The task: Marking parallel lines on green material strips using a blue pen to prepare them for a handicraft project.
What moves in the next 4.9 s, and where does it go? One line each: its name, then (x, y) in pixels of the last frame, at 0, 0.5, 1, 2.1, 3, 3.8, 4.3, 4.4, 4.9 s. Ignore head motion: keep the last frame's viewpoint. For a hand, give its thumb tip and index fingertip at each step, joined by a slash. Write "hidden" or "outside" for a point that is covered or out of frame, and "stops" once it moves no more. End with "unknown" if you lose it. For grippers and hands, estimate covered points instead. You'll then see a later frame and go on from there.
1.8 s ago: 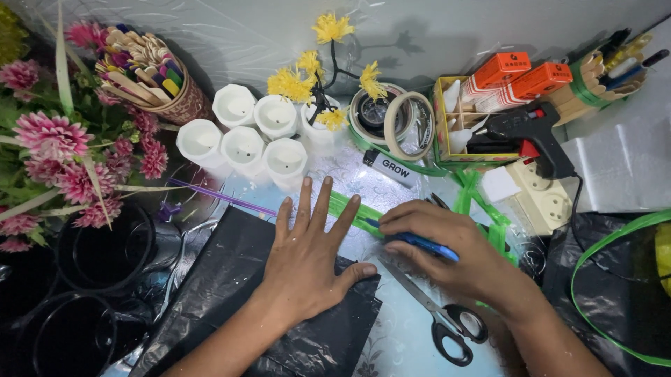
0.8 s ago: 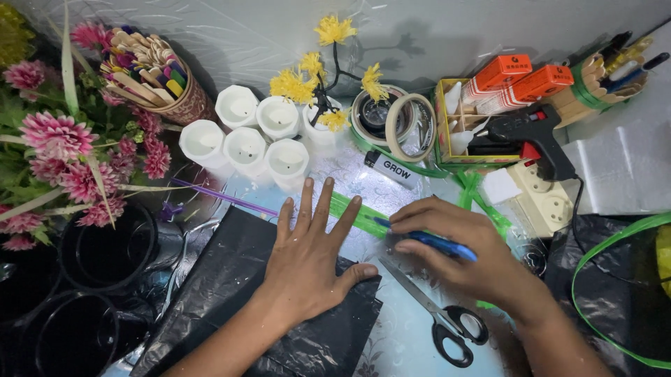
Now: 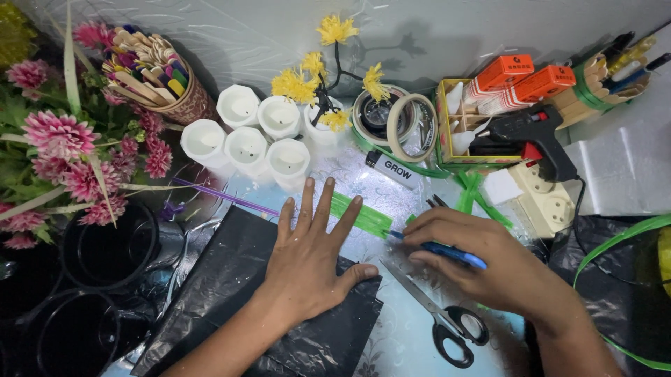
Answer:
blue pen: (439, 248) (432, 240) (419, 245) (416, 244) (447, 253) (417, 248) (454, 248) (450, 242) (414, 247)
right hand: (412, 260)/(399, 251) (400, 248)/(390, 234) (392, 253)/(380, 244) (388, 251)/(375, 240) (418, 267)/(405, 255) (389, 257)/(376, 248) (421, 260)/(408, 250) (418, 250)/(405, 241) (386, 256)/(373, 246)

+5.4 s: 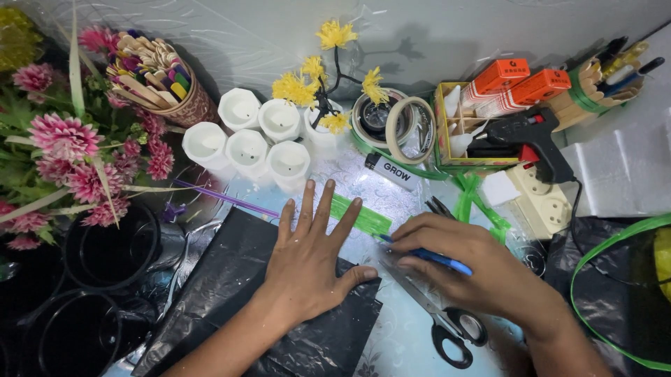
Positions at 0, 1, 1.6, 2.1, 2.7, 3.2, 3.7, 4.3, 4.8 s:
blue pen: (426, 254) (411, 248) (448, 252) (415, 245) (435, 251) (425, 242) (425, 247) (448, 235) (425, 240)
right hand: (400, 267)/(386, 256) (383, 256)/(371, 243) (420, 267)/(409, 257) (388, 254)/(374, 240) (408, 263)/(394, 251) (395, 253)/(384, 238) (400, 256)/(386, 248) (415, 244)/(405, 234) (397, 251)/(387, 242)

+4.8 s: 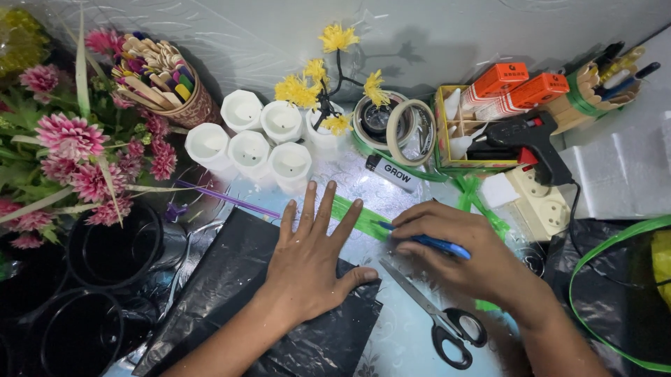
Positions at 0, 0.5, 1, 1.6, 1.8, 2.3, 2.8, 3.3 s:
blue pen: (426, 240) (461, 229) (421, 235) (454, 237) (445, 231) (427, 236) (452, 229) (422, 233)
right hand: (398, 251)/(388, 242) (430, 240)/(422, 225) (395, 244)/(385, 232) (427, 249)/(415, 240) (419, 238)/(408, 231) (401, 246)/(390, 238) (424, 238)/(414, 230) (396, 241)/(386, 232)

